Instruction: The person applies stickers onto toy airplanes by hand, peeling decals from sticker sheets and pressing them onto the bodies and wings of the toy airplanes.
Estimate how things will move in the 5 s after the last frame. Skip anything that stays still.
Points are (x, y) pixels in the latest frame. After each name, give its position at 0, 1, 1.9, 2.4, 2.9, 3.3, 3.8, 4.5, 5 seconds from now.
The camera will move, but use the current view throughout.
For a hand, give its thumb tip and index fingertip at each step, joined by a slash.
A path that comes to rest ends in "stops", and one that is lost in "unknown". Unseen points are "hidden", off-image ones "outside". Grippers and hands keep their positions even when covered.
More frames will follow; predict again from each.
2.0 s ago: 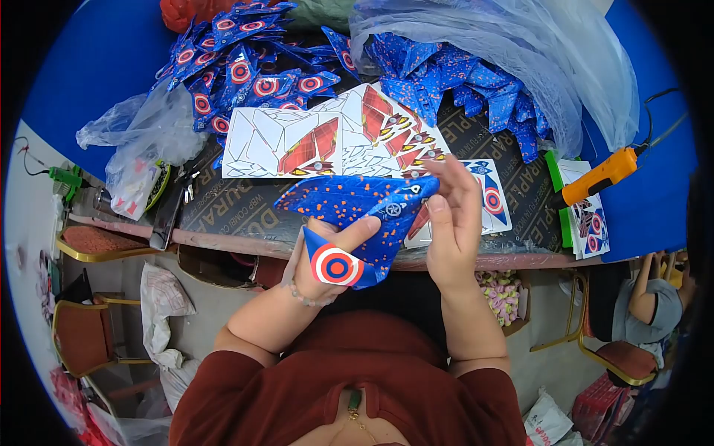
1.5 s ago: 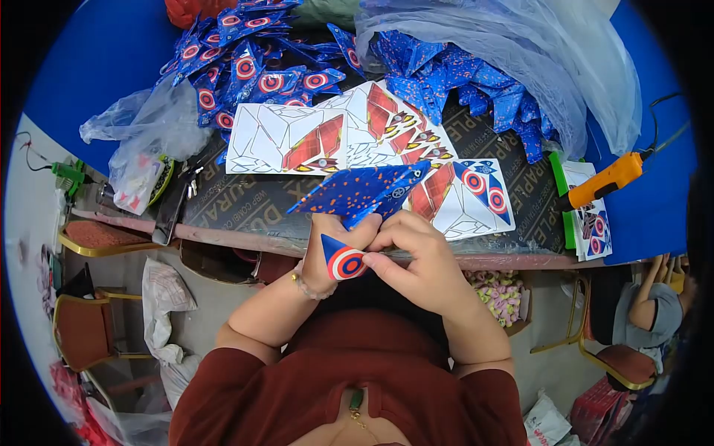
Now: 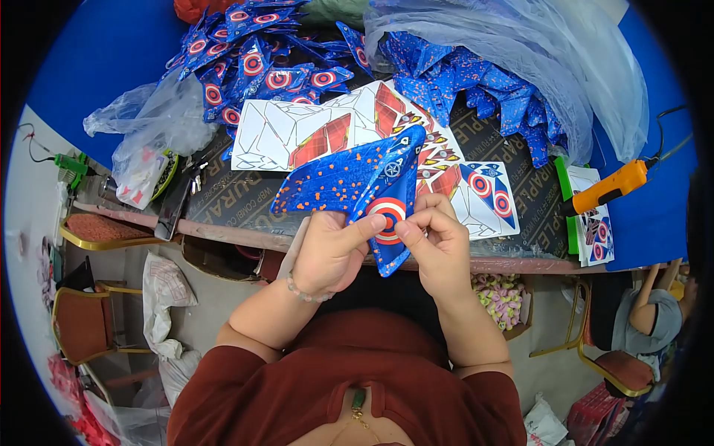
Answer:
blue speckled toy airplane: (366, 190) (372, 204) (374, 191) (375, 197) (342, 217) (328, 219) (391, 217) stops
blue bullseye wing sticker: (386, 221) (384, 238) (381, 226) (374, 239) (371, 242) (369, 245) (366, 249) stops
blue bullseye wing sticker: (295, 248) (293, 245) (293, 231) (289, 232) (361, 285) (347, 282) (389, 193) (380, 198) (378, 197)
left hand: (380, 216)/(382, 185) (365, 201)/(397, 195) (360, 186)/(390, 182) (359, 195)/(386, 192) (414, 259)/(430, 236) (401, 242)/(413, 223) (385, 238)/(398, 195) (388, 240)/(402, 210) (387, 208)/(405, 205)
right hand: (396, 229)/(400, 229) (429, 211)/(450, 176) (363, 302)/(380, 269) (381, 294)/(378, 226) (384, 264)/(362, 244) (388, 270)/(390, 266) (415, 198)/(420, 197) (404, 203)/(412, 202) (415, 193)/(423, 178)

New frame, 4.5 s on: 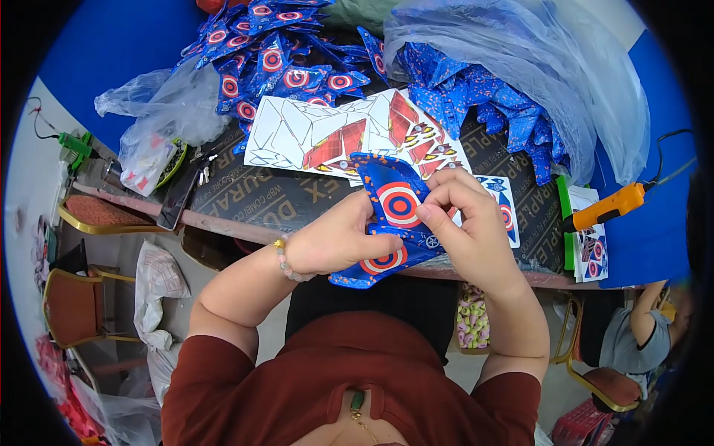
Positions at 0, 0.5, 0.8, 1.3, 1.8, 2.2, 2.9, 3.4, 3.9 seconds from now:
blue speckled toy airplane: (396, 229) (398, 227) (398, 241) (405, 273) (407, 264) (275, 8) stops
white sticker sheet with red decals: (480, 215) (480, 215) (480, 215) (480, 215) (480, 215) (480, 215) (493, 220) (455, 264) (476, 236)
blue bullseye wing sticker: (383, 259) (384, 256) (391, 267) (399, 298) (400, 290) hidden hidden hidden hidden
blue bullseye wing sticker: (399, 204) (399, 204) (406, 221) (416, 250) (409, 242) hidden hidden hidden hidden
blue bullseye wing sticker: hidden hidden hidden hidden (490, 198) (490, 198) (493, 200) (446, 231) (442, 233)
blue bullseye wing sticker: hidden hidden hidden hidden (509, 213) (509, 213) (512, 219) (475, 242) (462, 223)
left hand: (405, 244)/(418, 217) (407, 215)/(421, 212) (400, 205)/(405, 180) (401, 216)/(412, 208) (398, 222)/(403, 218) (267, 55)/(256, 49) (406, 246)/(415, 221) (381, 203)/(408, 225) (409, 266)/(413, 259)
right hand: (423, 211)/(430, 210) (436, 202)/(443, 188) (420, 228)/(428, 220) (406, 235)/(425, 230) (452, 260)/(439, 249) (500, 236)/(494, 221) (462, 253)/(465, 240) (449, 294)/(453, 288) (426, 260)/(433, 244)

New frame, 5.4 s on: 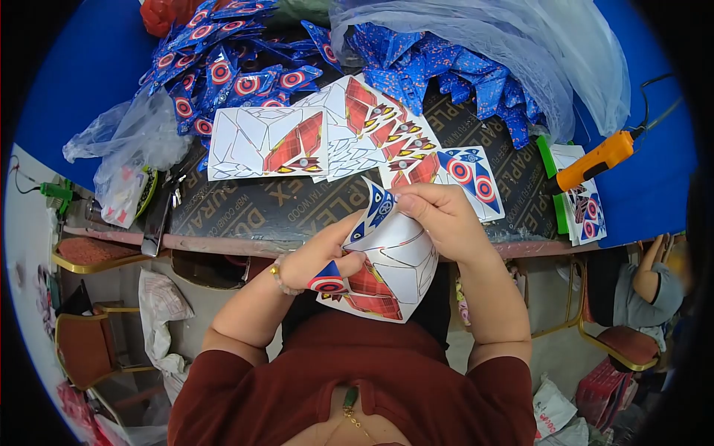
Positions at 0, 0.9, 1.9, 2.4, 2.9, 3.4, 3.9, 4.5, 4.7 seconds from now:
white sticker sheet with red decals: (385, 259) (384, 191) (367, 189) (352, 224) (352, 214) (347, 206) (354, 202) stops
blue bullseye wing sticker: (328, 284) (336, 267) (298, 281) (284, 303) (288, 294) (295, 295) (293, 281) (296, 280) (302, 283)
blue bullseye wing sticker: hidden (309, 257) (269, 279) (257, 304) (258, 293) (272, 302) (267, 282) (269, 286) (277, 294)
blue star emblem sticker: (383, 207) (368, 167) (328, 220) (305, 251) (317, 236) hidden hidden (273, 230) (273, 238)
small blue eye sticker: (357, 234) hidden hidden hidden hidden hidden (319, 232) stops
left hand: (360, 259)/(387, 209) (373, 225)/(385, 183) (325, 230)/(336, 210) (301, 262)/(307, 249) (310, 249)/(321, 234) (328, 260)/(331, 248) (327, 236)/(333, 220) (323, 236)/(324, 227) (324, 241)/(326, 235)
right hand: (398, 202)/(385, 200) (344, 306)/(342, 242) (351, 240)/(351, 214) (322, 262)/(318, 246) (328, 257)/(324, 235) (348, 224)/(352, 214) (338, 242)/(326, 221) (337, 239)/(332, 224) (340, 241)/(335, 232)

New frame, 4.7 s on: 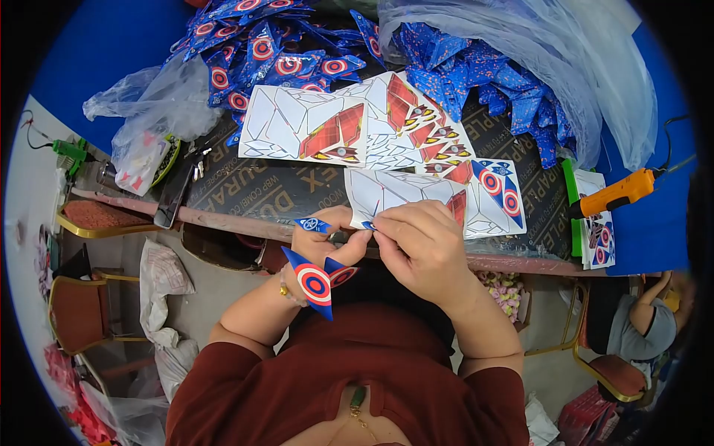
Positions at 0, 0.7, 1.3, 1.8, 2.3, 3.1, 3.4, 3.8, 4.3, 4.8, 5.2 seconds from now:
blue speckled toy airplane: hidden hidden hidden hidden hidden (456, 86) (464, 96) (474, 148) (428, 241) (425, 264) (423, 264)
white sticker sheet with red decals: (404, 198) (397, 190) (347, 115) (331, 114) stops
blue bullseye wing sticker: (341, 274) (334, 272) (305, 202) (326, 263) (387, 264) hidden hidden hidden (372, 280) (365, 295) (364, 297)
blue bullseye wing sticker: (314, 283) (302, 272) (275, 205) (297, 253) (362, 261) hidden hidden hidden (343, 274) (337, 287) (336, 289)
blue star emblem sticker: (311, 224) hidden hidden hidden (385, 204) hidden hidden hidden (370, 210) (371, 225) (369, 228)
small blue eye sticker: (368, 225) (349, 237) (351, 233) (353, 231) (415, 241) hidden hidden hidden (398, 258) (394, 274) (393, 277)
small blue eye sticker: hidden (396, 230) hidden hidden (439, 229) hidden hidden hidden (483, 218) (441, 232) (436, 233)
left hand: (364, 234)/(367, 228) (360, 219)/(362, 201) (315, 148)/(313, 127) (378, 221)/(390, 220) (429, 235)/(432, 226) (361, 437)/outside outside (353, 411)/(309, 424) (417, 247)/(422, 209) (413, 270)/(422, 220) (411, 271)/(422, 222)
right hand: (384, 235)/(383, 226) (394, 239)/(398, 220) (471, 203)/(466, 194) (440, 234)/(473, 219) (445, 241)/(454, 232) (453, 109)/(491, 84) (482, 110)/(513, 108) (510, 174)/(552, 154) (491, 223)/(489, 222) (444, 235)/(445, 234) (439, 237)/(444, 236)

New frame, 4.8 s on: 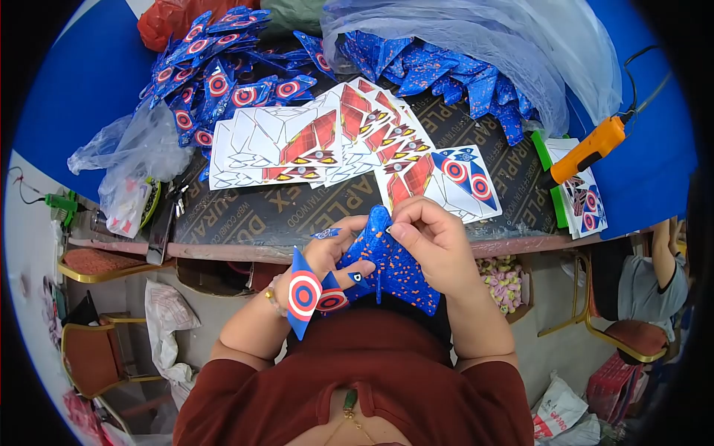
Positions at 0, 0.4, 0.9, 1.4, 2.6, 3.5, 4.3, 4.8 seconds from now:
blue speckled toy airplane: (382, 262) (380, 263) (380, 268) (360, 216) (335, 167) (329, 171) (337, 198) (347, 218)
blue bullseye wing sticker: (330, 300) (329, 302) (331, 305) hidden (310, 261) (316, 270) (291, 252) hidden
blue bullseye wing sticker: (302, 295) (301, 297) (304, 304) (302, 290) (281, 259) (286, 270) (267, 257) (333, 297)
blue star emblem sticker: (326, 233) (324, 236) (324, 243) (298, 217) hidden hidden (267, 191) (309, 202)
small blue eye sticker: (356, 277) (354, 279) (356, 286) hidden (373, 213) (358, 229) (388, 219) hidden
left hand: (373, 270)/(376, 220) (370, 271)/(375, 223) (372, 277)/(378, 230) (358, 228)/(359, 174) (338, 204)/(333, 171) (341, 211)/(333, 180) (320, 208)/(301, 161) (354, 259)/(352, 255)
right hand: (393, 231)/(395, 230) (389, 234)/(394, 232) (384, 240)/(387, 224) (407, 218)/(411, 199) (373, 219)/(376, 215) (361, 227)/(371, 209) (394, 216)/(388, 206) (346, 241)/(332, 221)

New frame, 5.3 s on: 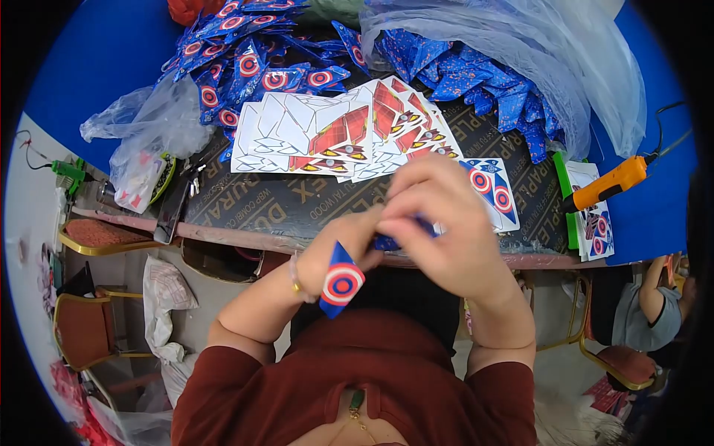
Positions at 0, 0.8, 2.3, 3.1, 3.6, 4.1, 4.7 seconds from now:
blue speckled toy airplane: (388, 240) (373, 217) (361, 193) (343, 185) (348, 186) (349, 187) (366, 205)
blue bullseye wing sticker: hidden (344, 275) (352, 261) (379, 222) (374, 218) (375, 218) (380, 240)
blue bullseye wing sticker: (341, 283) (315, 272) (323, 265) (286, 250) (299, 256) (305, 259) (303, 268)
blue star emblem sticker: (424, 226) (405, 211) (391, 190) (369, 164) (380, 169) (383, 170) (404, 196)
small blue eye sticker: hidden (425, 187) (407, 171) (380, 139) (392, 142) (396, 143) (422, 174)
left hand: (380, 254)/(395, 221) (379, 225)/(392, 194) (370, 214)/(364, 194) (324, 177)/(355, 162) (332, 182)/(364, 171) (367, 211)/(362, 176) (376, 231)/(387, 194)
right hand: (397, 223)/(399, 220) (416, 203)/(420, 208) (373, 257)/(380, 248) (389, 226)/(392, 227) (384, 218)/(386, 221) (385, 219)/(386, 222) (390, 216)/(424, 154)

